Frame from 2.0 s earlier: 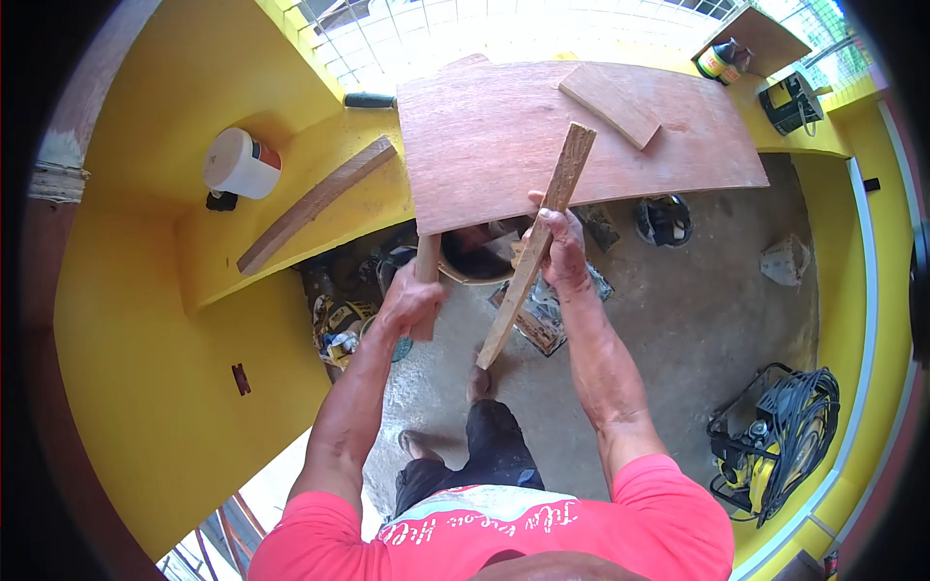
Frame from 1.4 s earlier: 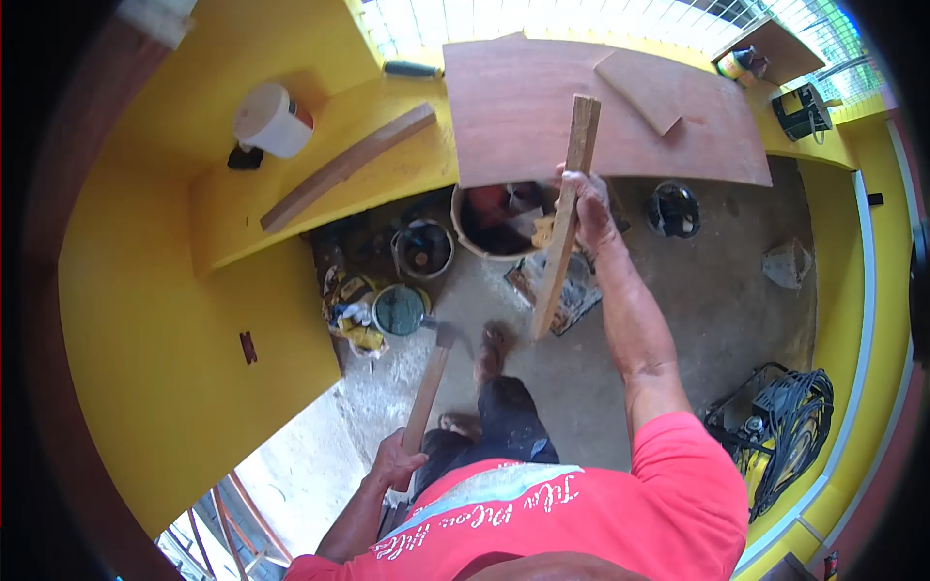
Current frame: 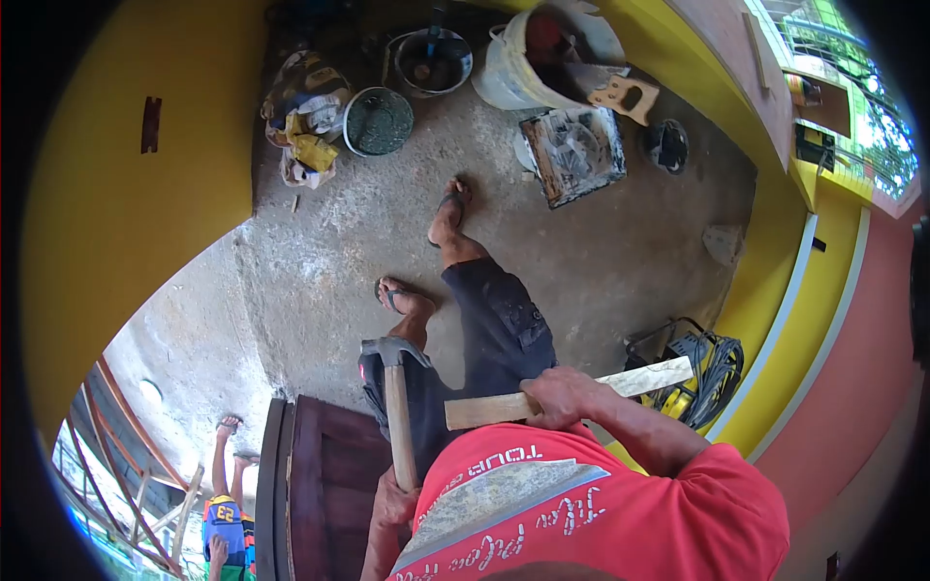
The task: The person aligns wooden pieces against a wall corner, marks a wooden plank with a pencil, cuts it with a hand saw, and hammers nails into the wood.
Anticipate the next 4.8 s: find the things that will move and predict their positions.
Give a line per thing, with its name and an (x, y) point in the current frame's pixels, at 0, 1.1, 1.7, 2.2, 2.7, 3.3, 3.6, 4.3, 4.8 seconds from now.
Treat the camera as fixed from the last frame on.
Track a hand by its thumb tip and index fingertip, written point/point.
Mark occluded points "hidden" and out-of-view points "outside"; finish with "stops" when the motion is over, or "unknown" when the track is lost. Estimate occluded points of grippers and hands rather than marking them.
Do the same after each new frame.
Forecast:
claw hammer with wooden handle: (397, 414) (309, 250) (301, 246) (300, 236) (301, 241) (298, 242) (298, 239) (314, 232) (316, 228)
long pale wooden stick: (570, 397) (441, 159) (426, 141) stops
paint-stained rectangular tray: (574, 154) (574, 154) (574, 154) (572, 149) (581, 162) (618, 241) (583, 251) (566, 248) (566, 248)
left hand: (424, 485)/(414, 477) (315, 282)/(307, 283) (288, 278)/(286, 270) (286, 264)/(280, 251) (290, 271)/(283, 255) (289, 270)/(284, 254) (288, 266)/(282, 252) (308, 269)/(299, 255) (298, 266)/(296, 260)
right hand: (533, 417)/(537, 395) (426, 192)/(413, 186) (474, 187)/(475, 184) (575, 186)/(568, 183) (582, 206)/(579, 206) (596, 268)/(597, 266) (565, 272)/(565, 270) (547, 158)/(547, 158) (525, 137)/(525, 138)

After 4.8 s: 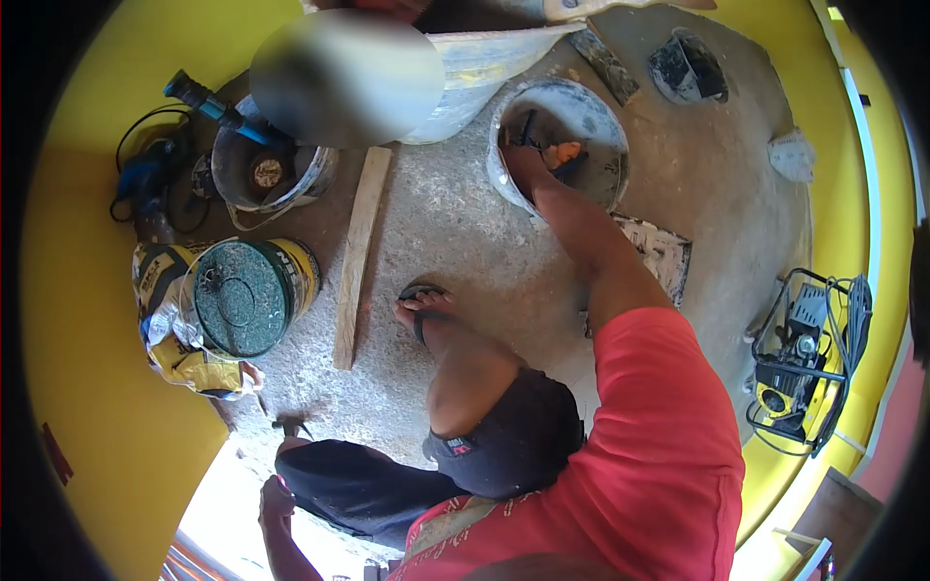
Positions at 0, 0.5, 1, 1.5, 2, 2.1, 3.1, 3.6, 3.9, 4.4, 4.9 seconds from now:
claw hammer with wooden handle: (288, 440) (290, 446) (292, 443) (283, 468) (261, 519) (255, 512) (328, 283) (329, 262) (332, 248) (340, 298) (361, 260)
metal nail: hidden hidden hidden hidden (539, 141) (521, 161) (366, 190) (365, 190) (366, 184) hidden hidden
left hand: (286, 498)/(283, 488) (296, 492)/(293, 489) (294, 484)/(296, 482) (298, 503)/(296, 504) (293, 545)/(282, 532) (296, 550)/(286, 529) (344, 335)/(330, 330) (337, 308)/(320, 290) (334, 299)/(322, 286) (351, 355)/(337, 351) (352, 308)/(341, 298)
right hand: (498, 163)/(500, 164) (512, 148)/(513, 151) (507, 145)/(506, 147) (511, 145)/(511, 144) (544, 128)/(543, 127) (532, 138)/(529, 136) (371, 194)/(369, 191) (368, 194)/(368, 191) (371, 196)/(370, 192) (379, 257)/(402, 245) (371, 261)/(393, 257)

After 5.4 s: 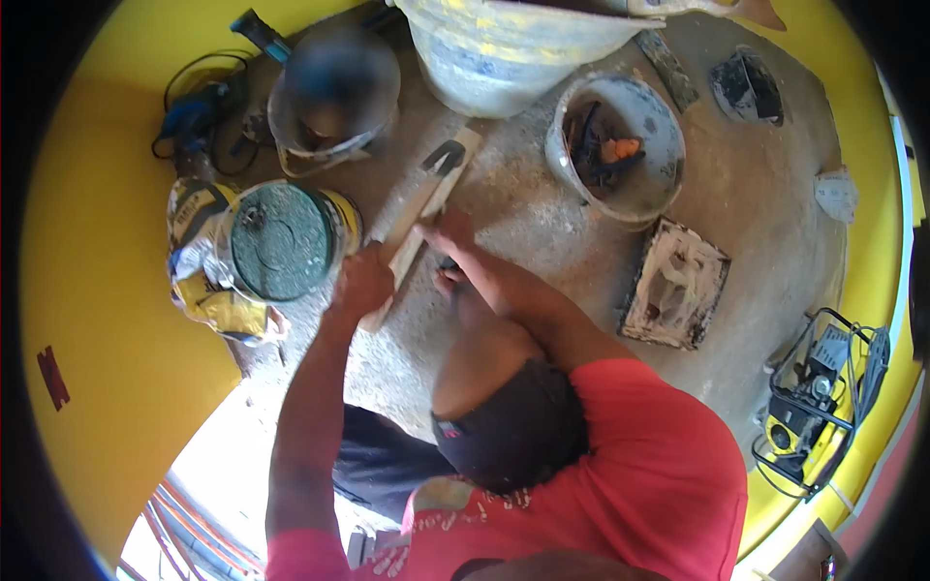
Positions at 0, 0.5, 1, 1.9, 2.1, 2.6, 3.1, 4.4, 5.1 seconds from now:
claw hammer with wooden handle: (407, 218) (397, 214) (414, 224) (368, 281) (382, 302) (396, 316) (404, 256) (444, 217) (352, 319)
left hand: (387, 272)/(379, 265) (388, 260)/(375, 256) (396, 263)/(388, 255) (393, 319)/(382, 318) (402, 339)/(392, 343) (412, 357)/(396, 352) (403, 282)/(385, 239) (488, 234)/(470, 216) (349, 400)/(349, 392)
right hand: (414, 231)/(438, 223) (414, 225)/(438, 218) (416, 219)/(439, 209) (418, 226)/(444, 218) (417, 229)/(441, 223) (444, 224)/(449, 215) (435, 210)/(434, 237) (457, 152)/(454, 132) (455, 139)/(455, 127)

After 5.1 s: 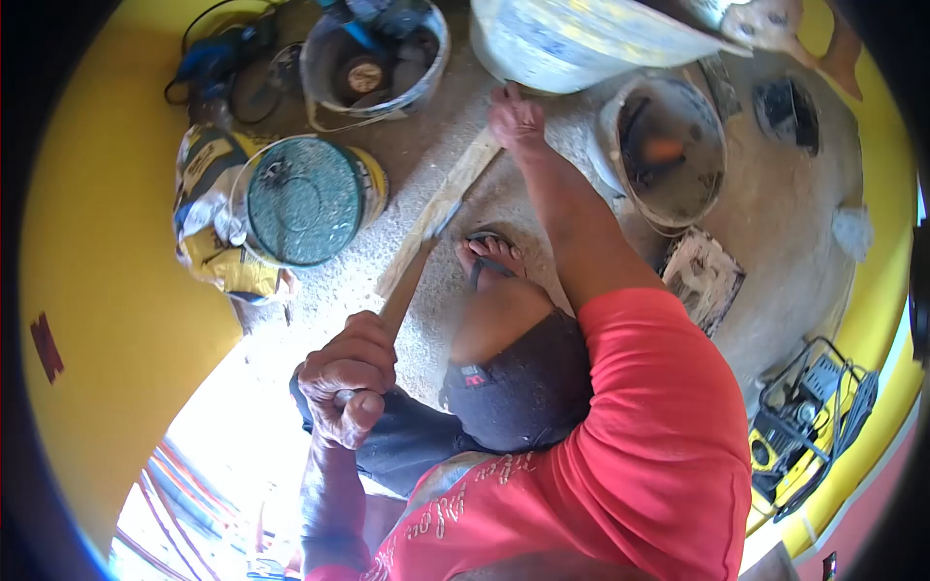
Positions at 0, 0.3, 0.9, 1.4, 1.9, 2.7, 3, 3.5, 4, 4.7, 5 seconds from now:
claw hammer with wooden handle: (397, 305) (356, 384) (346, 405) (267, 431) (322, 482) (347, 490) (374, 489) outside outside (207, 565) (138, 529)
long pale wooden stick: (442, 202) (442, 202) (442, 202) (449, 202) (442, 261) (316, 409) (323, 490) (292, 545) (199, 510) (137, 472) (122, 460)
left hand: (391, 395)/(387, 384) (368, 453)/(365, 445) (347, 442)/(352, 439) (232, 439)/(250, 434) (309, 497)/(315, 489) (368, 507)/(373, 503) (401, 504)/(405, 500) outside outside (219, 580)/(223, 575) (152, 550)/(153, 543)
right hand: (498, 111)/(499, 98) (447, 200)/(441, 179) (432, 279)/(424, 271) (463, 197)/(442, 184) (476, 260)/(464, 236) (326, 424)/(321, 404) (335, 518)/(329, 493) (311, 579)/(309, 559) (242, 553)/(231, 518) (140, 514)/(144, 506) (120, 473)/(124, 467)

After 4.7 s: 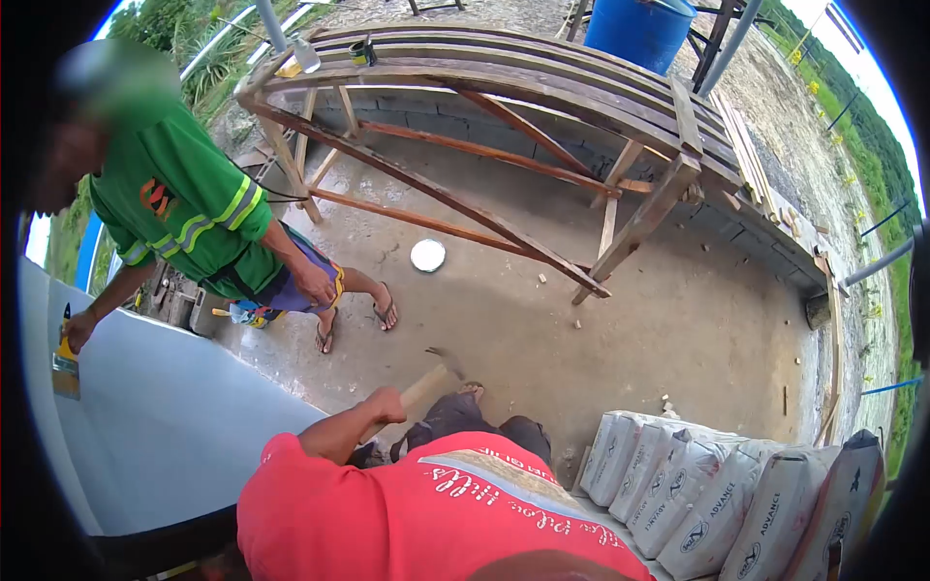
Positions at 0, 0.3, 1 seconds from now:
claw hammer with wooden handle: (417, 391) (536, 319) (695, 319)
long pale wooden stick: (572, 495) (592, 449) hidden
left hand: (399, 418)/(396, 411) (506, 341)/(503, 332) (681, 317)/(675, 312)
right hand: (558, 490)/(555, 499) (588, 460)/(584, 470) (648, 423)/(642, 428)

